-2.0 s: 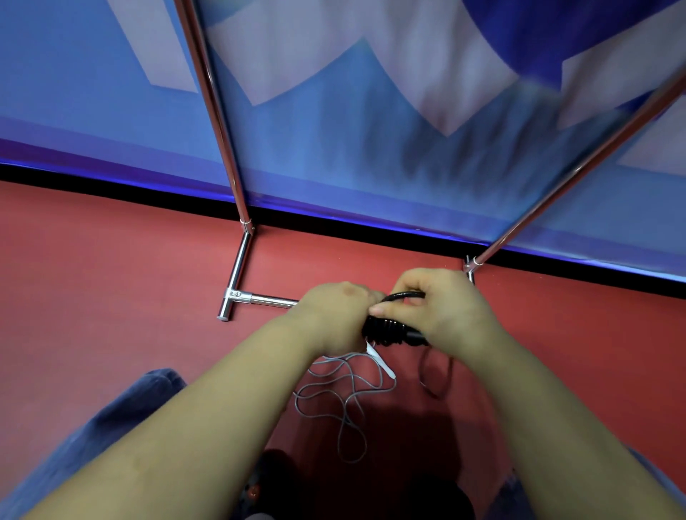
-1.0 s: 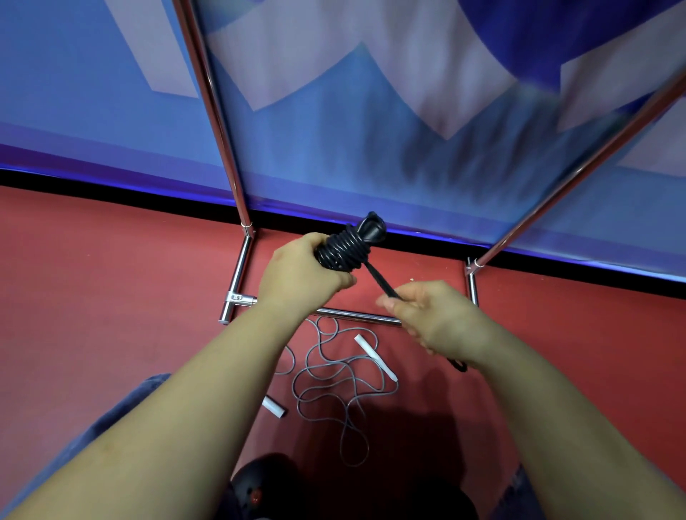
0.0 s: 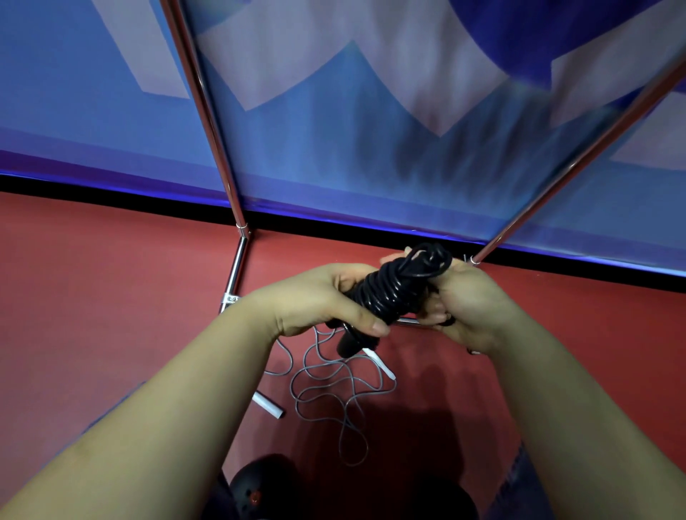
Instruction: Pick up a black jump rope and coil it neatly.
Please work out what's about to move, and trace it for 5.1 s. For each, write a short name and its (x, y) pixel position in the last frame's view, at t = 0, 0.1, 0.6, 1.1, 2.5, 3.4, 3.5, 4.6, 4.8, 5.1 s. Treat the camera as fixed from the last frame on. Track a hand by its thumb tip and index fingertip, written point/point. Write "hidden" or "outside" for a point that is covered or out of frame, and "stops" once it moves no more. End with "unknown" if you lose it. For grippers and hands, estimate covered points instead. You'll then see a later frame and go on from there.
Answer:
left hand: (375, 340)/(392, 308) (379, 327)/(390, 304) (396, 313)/(381, 288) (401, 321)/(382, 287) (399, 258)/(396, 267) (381, 238)/(383, 268) (382, 236)/(386, 267) (392, 241)/(404, 271) (391, 243)/(404, 260) (412, 250)/(412, 259)
right hand: (399, 260)/(387, 275) (404, 256)/(381, 264) (392, 257)/(381, 278) (385, 257)/(380, 281) (395, 270)/(394, 304) (415, 233)/(405, 227) (413, 234)/(407, 221) (396, 252)/(403, 234) (405, 248)/(404, 227) (405, 248)/(417, 233)

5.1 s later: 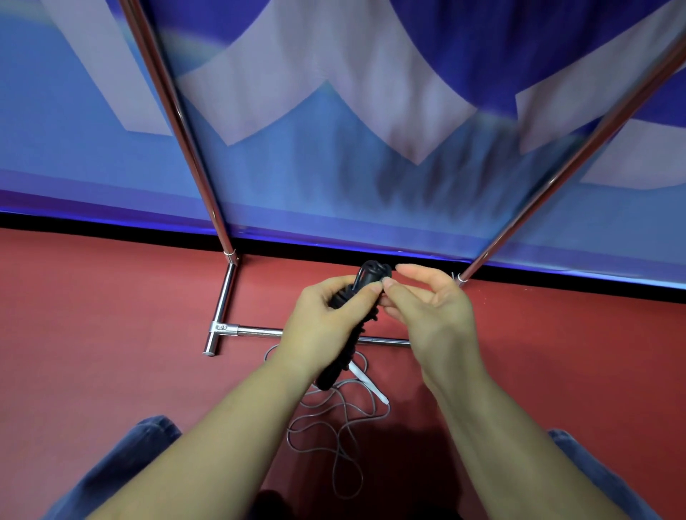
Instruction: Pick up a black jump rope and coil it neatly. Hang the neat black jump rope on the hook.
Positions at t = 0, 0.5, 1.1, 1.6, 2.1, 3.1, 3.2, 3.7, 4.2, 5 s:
black jump rope: (355, 327) (363, 324) (390, 331) (446, 356) hidden hidden hidden outside outside outside
left hand: (388, 284)/(390, 292) (381, 273)/(395, 306) (444, 363)/(418, 351) unknown
right hand: (382, 280)/(394, 265) (389, 279)/(399, 271) (463, 329)/(451, 334) unknown

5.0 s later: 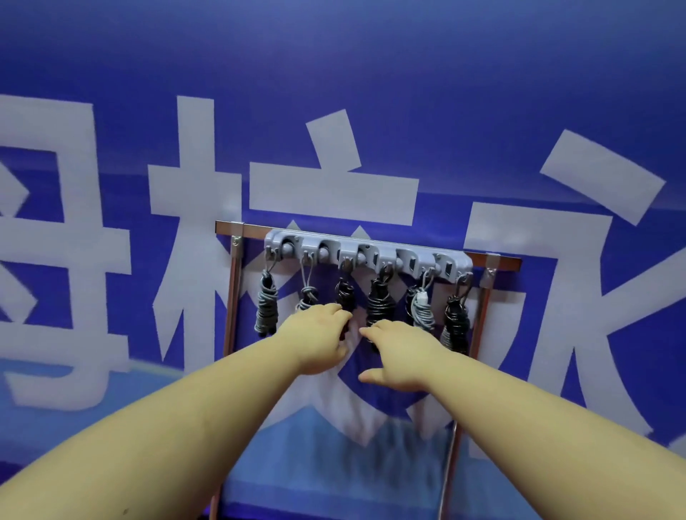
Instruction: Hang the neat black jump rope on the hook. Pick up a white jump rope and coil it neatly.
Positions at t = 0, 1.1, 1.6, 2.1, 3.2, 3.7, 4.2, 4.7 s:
left hand: (350, 338)/(350, 312) (344, 398)/(342, 368) (320, 461)/(318, 437) outside outside outside outside outside
right hand: (358, 373)/(359, 327) (341, 424)/(351, 390) (325, 489)/(334, 452) outside outside outside outside outside

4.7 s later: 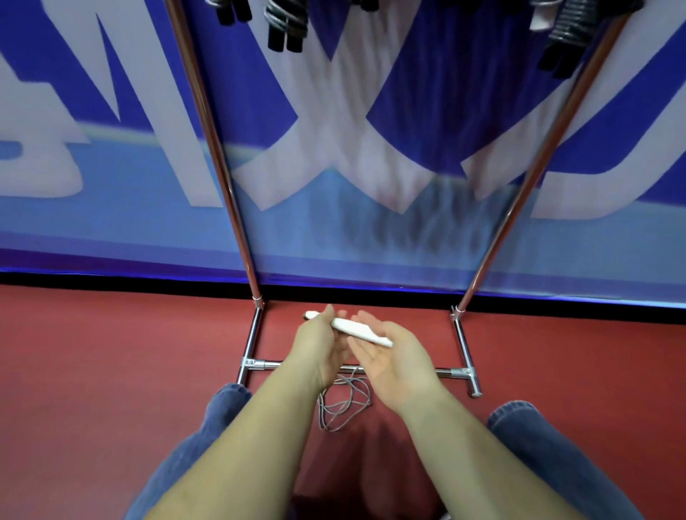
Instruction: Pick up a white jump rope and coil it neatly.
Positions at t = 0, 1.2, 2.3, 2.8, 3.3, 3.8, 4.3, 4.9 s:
white jump rope with gray cord: (345, 365) (345, 344) (334, 334) (342, 330) (326, 332) (335, 335) stops
left hand: (330, 306)/(351, 316) (344, 318)/(358, 316) (351, 320)/(352, 334) (344, 310)/(345, 314) (335, 292)/(343, 300) (355, 321)/(363, 322) (332, 288)/(344, 288) (344, 307)/(351, 307)
right hand: (365, 328)/(351, 317) (364, 301)/(357, 321) (368, 295)/(364, 299) (360, 308)/(358, 306) (352, 318)/(353, 322) (389, 286)/(383, 287) (356, 326)/(360, 332) (367, 307)/(364, 298)

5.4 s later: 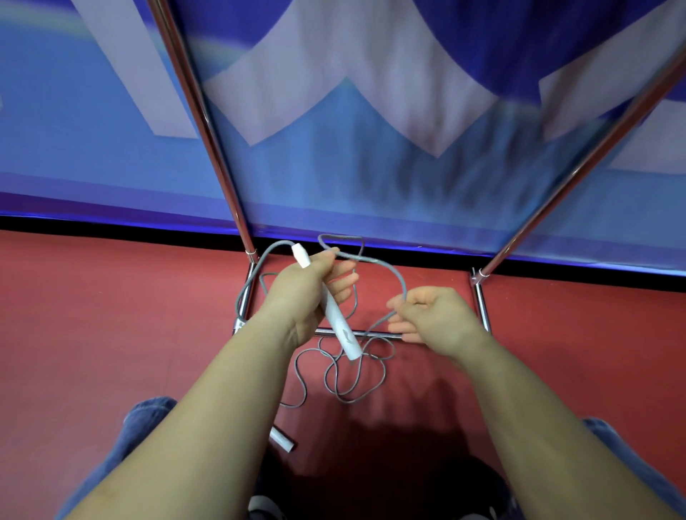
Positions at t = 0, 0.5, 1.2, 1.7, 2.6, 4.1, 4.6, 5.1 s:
white jump rope with gray cord: (342, 335) (351, 347) (344, 352) (340, 343) (344, 334) (342, 338) (346, 322) (358, 339)
left hand: (333, 253)/(345, 251) (359, 305)/(368, 311) (357, 323)/(378, 321) (347, 273)/(363, 273) (355, 274)/(366, 281) (361, 283)/(372, 292) (317, 241)/(330, 242) (389, 287)/(400, 297)
right hand: (391, 301)/(388, 314) (405, 266)/(395, 266) (408, 265)/(399, 273) (382, 323)/(380, 324) (384, 310)/(378, 297) (374, 309)/(374, 296) (381, 324)/(398, 338) (388, 286)/(386, 286)

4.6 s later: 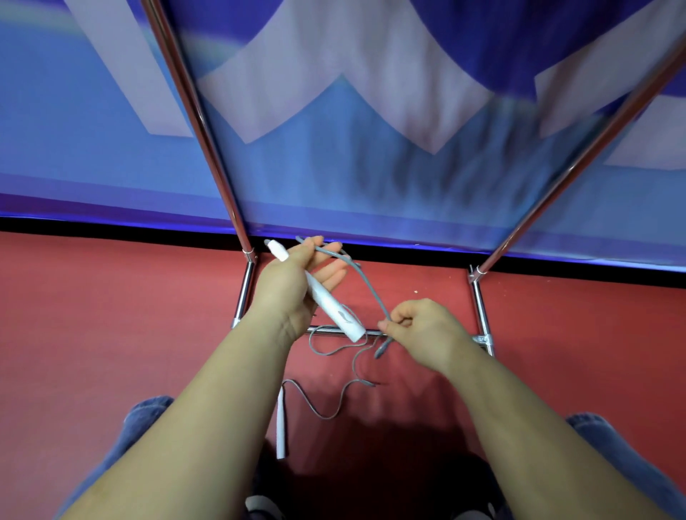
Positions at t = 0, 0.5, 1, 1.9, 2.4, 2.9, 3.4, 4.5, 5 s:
white jump rope with gray cord: (343, 321) (355, 337) (360, 340) (344, 348) (342, 336) (354, 339) (342, 327) (346, 337) (343, 334)
left hand: (313, 239)/(326, 240) (386, 285)/(397, 295) (394, 298)/(401, 311) (382, 304)/(393, 305) (344, 268)/(353, 263) (369, 315)/(382, 310) (345, 262)/(361, 256) (363, 297)/(375, 302) (357, 293)/(370, 300)
right hand: (378, 321)/(395, 336) (385, 283)/(383, 283) (419, 253)/(418, 259) (403, 268)/(394, 258) (368, 348)/(364, 340) (411, 264)/(401, 261) (377, 324)/(382, 333) (379, 337)/(366, 308) (386, 283)/(384, 290)

